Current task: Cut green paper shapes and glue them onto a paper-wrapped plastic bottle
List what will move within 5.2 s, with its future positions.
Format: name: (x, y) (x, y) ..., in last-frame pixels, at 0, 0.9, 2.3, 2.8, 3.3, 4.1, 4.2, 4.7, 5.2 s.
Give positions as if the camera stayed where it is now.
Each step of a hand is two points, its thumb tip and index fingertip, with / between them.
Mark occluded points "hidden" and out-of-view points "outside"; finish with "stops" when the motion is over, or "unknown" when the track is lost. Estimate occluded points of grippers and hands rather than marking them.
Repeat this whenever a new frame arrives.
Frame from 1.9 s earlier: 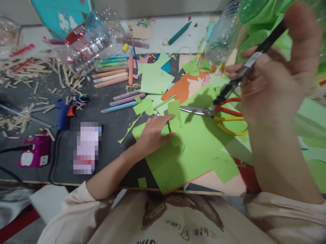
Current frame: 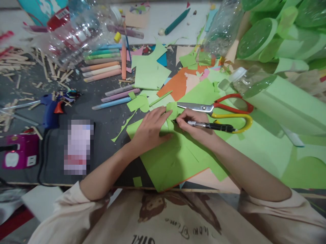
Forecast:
black pen: (206, 125) (204, 123) (204, 123) (207, 120) (211, 117) (215, 114) (215, 114) (214, 113) (209, 118)
right hand: (174, 121)/(181, 126) (175, 124)/(179, 128) (177, 118)/(182, 124) (181, 116)/(186, 123) (183, 115)/(188, 122) (186, 115)/(193, 121) (186, 116)/(193, 122) (184, 120)/(190, 125) (180, 123)/(186, 129)

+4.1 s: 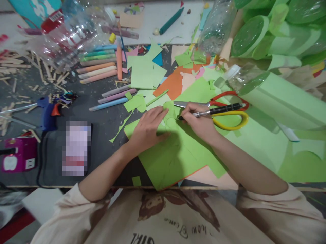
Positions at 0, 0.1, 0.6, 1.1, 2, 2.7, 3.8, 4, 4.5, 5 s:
black pen: (211, 112) (211, 112) (210, 111) (205, 116) (210, 114) (206, 115) (209, 121) (201, 123) stops
left hand: (168, 132)/(168, 112) (168, 132)/(167, 112) (168, 132)/(167, 112) (167, 132)/(168, 112) (167, 132)/(168, 111) (168, 133)/(168, 111) (169, 131)/(167, 111) (168, 130)/(168, 112) (164, 126)/(167, 111) (165, 128)/(168, 111)
right hand: (183, 114)/(190, 120) (182, 115)/(189, 121) (181, 118)/(187, 124) (177, 122)/(183, 127) (180, 120)/(189, 125) (180, 121)/(189, 126) (173, 116)/(179, 118) (173, 121)/(178, 125) (174, 122)/(178, 125) (173, 124)/(178, 127)

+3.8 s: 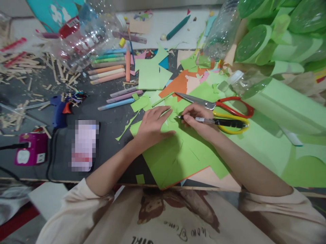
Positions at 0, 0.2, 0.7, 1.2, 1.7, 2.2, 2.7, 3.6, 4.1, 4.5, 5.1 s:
black pen: (213, 121) (205, 124) (204, 125) (205, 125) (201, 128) (203, 125) (203, 123) (202, 125) (201, 122) (201, 122) (218, 124)
left hand: (173, 131)/(171, 112) (172, 130)/(172, 112) (167, 126)/(172, 111) (169, 128)/(172, 111) (170, 133)/(170, 111) (171, 135)/(171, 110) (171, 136)/(171, 110) (169, 130)/(171, 110) (169, 130)/(172, 111) (168, 130)/(172, 111) (172, 132)/(171, 110)
right hand: (178, 116)/(184, 118) (178, 121)/(182, 125) (178, 122)/(182, 126) (178, 124)/(182, 127) (176, 126)/(181, 129) (176, 128)/(180, 131) (177, 129)/(181, 131) (174, 129)/(183, 134) (175, 130)/(185, 134) (176, 132)/(186, 135) (186, 117)/(189, 121)

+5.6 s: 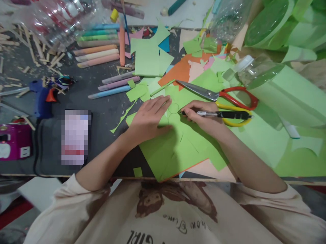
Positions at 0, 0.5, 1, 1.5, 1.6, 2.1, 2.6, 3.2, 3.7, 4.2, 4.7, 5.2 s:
black pen: (216, 114) (216, 114) (217, 113) (222, 108) (222, 109) (217, 114) (217, 111) (219, 114) (219, 115) (219, 116) (214, 119) (225, 108)
small green paper strip: (173, 108) (173, 108) (173, 108) (173, 108) (173, 108) (172, 107) (172, 108) (172, 108) (172, 108) (172, 108) (172, 108) (176, 123)
left hand: (169, 125)/(170, 102) (170, 125)/(171, 101) (169, 125)/(171, 102) (169, 125)/(171, 101) (169, 124)/(170, 101) (170, 123)/(173, 105) (170, 124)/(173, 105) (169, 124)/(173, 105) (170, 124)/(173, 104) (169, 124)/(173, 104) (169, 124)/(173, 104) (168, 127)/(177, 123)
right hand: (184, 112)/(183, 117) (185, 112)/(184, 118) (186, 112)/(185, 118) (188, 112)/(188, 117) (189, 110)/(188, 116) (184, 112)/(185, 118) (185, 114)/(186, 120) (185, 115)/(186, 121) (186, 119)/(186, 125) (185, 121)/(185, 126) (184, 124)/(184, 130) (190, 106)/(190, 112)

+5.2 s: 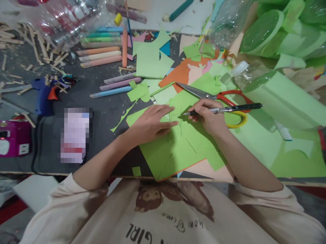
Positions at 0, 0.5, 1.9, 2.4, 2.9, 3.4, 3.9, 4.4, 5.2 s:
black pen: (222, 110) (211, 118) (208, 117) (206, 117) (205, 118) (205, 117) (223, 112) (219, 115) (218, 114)
small green paper strip: (175, 123) (177, 130) stops
left hand: (167, 127)/(177, 124) (171, 136)/(177, 131) stops
right hand: (190, 107)/(190, 113) (180, 119)/(187, 126) (177, 115)/(181, 119) (175, 113)/(180, 117) (177, 112)/(180, 115) (178, 110)/(181, 114) (188, 104)/(193, 113) (186, 115)/(193, 123) (186, 113)/(197, 122)

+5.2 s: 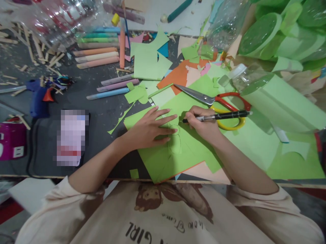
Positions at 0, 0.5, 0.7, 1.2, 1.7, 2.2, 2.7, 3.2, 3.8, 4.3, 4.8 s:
black pen: (216, 117) (218, 116) (218, 115) (213, 116) (215, 114) (215, 113) (217, 110) (217, 109) (212, 126) (213, 123) (182, 123)
small green paper strip: (174, 132) (174, 132) (174, 132) (175, 132) (175, 133) (175, 133) (175, 133) (175, 133) (175, 133) (173, 117) (152, 108)
left hand: (169, 137)/(175, 134) (169, 136)/(175, 134) (169, 136)/(174, 134) (169, 141)/(176, 137) (170, 141)/(175, 137) (170, 140)/(175, 137) (170, 140)/(175, 137) (170, 141)/(175, 137) (170, 143)/(175, 136) (170, 127)/(175, 115) (159, 106)/(154, 107)
right hand: (184, 115)/(195, 124) (184, 112)/(193, 122) (185, 110)/(192, 121) (183, 108)/(188, 118) (185, 109)/(190, 119) (186, 108)/(192, 118) (187, 109)/(193, 119) (187, 111)/(195, 120) (188, 107)/(181, 109) (183, 114)/(184, 106) (186, 110)/(178, 103)

